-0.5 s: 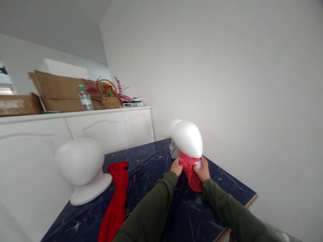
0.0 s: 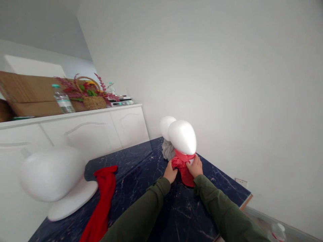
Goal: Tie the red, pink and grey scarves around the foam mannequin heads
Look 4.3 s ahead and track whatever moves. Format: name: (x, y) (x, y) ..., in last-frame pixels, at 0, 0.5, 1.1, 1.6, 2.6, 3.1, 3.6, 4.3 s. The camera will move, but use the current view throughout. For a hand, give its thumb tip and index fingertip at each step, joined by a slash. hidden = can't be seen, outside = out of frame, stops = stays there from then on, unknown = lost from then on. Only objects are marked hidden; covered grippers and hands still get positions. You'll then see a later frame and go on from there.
white foam mannequin head: (57, 179) (57, 179) (57, 179) (52, 181) (98, 173) (107, 198) stops
red scarf: (102, 203) (102, 203) (125, 217) (133, 224) hidden hidden hidden outside
left hand: (177, 170)/(175, 160) (130, 205)/(130, 195) (115, 236)/(126, 220) (63, 206)/(33, 210) (111, 199)/(103, 185) (125, 228)/(112, 206) outside unknown
right hand: (189, 163)/(193, 154) (185, 166)/(194, 156) (129, 207)/(130, 207) (122, 211)/(123, 212) unknown

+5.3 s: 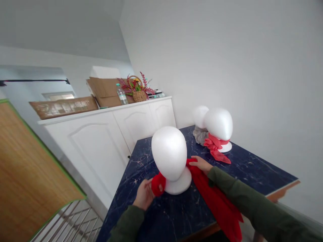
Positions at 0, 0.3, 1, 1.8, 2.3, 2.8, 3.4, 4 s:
red scarf: (209, 192) (213, 196) (199, 176) (213, 191) (193, 196) (192, 206) (190, 204) (184, 193)
left hand: (154, 179)/(159, 182) (173, 192)/(176, 189) unknown
right hand: (189, 162)/(189, 157) (194, 174)/(193, 161) (194, 171)/(195, 172) (193, 168)/(190, 168) (188, 180)/(190, 177) (184, 193)/(182, 190) (199, 178)/(197, 178) (199, 168)/(200, 166)

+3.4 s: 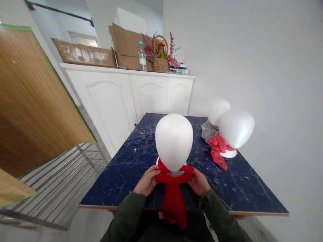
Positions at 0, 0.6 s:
red scarf: (174, 188) (172, 177)
left hand: (161, 172)/(160, 169) (144, 166)/(151, 163)
right hand: (190, 171)/(188, 171) (194, 162)/(195, 160)

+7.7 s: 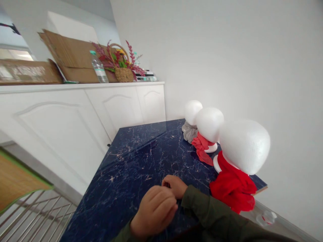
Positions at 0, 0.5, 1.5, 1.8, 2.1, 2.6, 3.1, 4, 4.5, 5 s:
right hand: (164, 188)/(163, 188) (163, 187)/(157, 187) (165, 188)/(157, 186) (165, 188)/(158, 186) (165, 188)/(158, 185) (165, 189)/(157, 186) (165, 188)/(157, 186) (180, 187)/(175, 182) (252, 173)/(260, 163) (232, 166)/(239, 154)

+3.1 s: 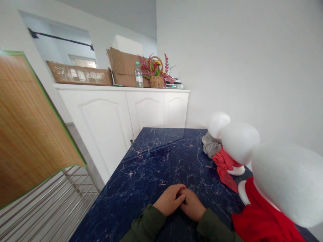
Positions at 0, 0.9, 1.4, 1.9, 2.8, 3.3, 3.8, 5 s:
white foam mannequin head: (287, 186) (287, 186) (287, 186) (291, 182) (224, 161) (191, 151) (188, 152) (188, 152)
red scarf: (261, 220) (261, 220) (261, 220) (269, 237) (214, 217) (188, 208) (186, 202) (183, 187)
left hand: (183, 197)/(186, 187) (184, 193)/(185, 188) (185, 193)/(186, 189) (184, 194)/(186, 190) (184, 191)/(185, 184) (178, 186)/(176, 174) (183, 191)/(183, 182) (148, 169)/(149, 172)
right hand: (180, 201)/(172, 195) (198, 205)/(193, 198) (303, 223)/(319, 212) (268, 201)/(280, 188) unknown

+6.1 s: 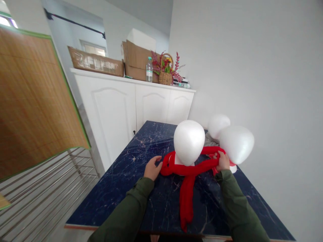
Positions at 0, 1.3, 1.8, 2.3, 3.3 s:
red scarf: (188, 175) hidden (229, 168) (173, 178) (170, 199)
left hand: (162, 163)/(161, 157) (195, 225)/(195, 193) (172, 218)/(179, 215) unknown

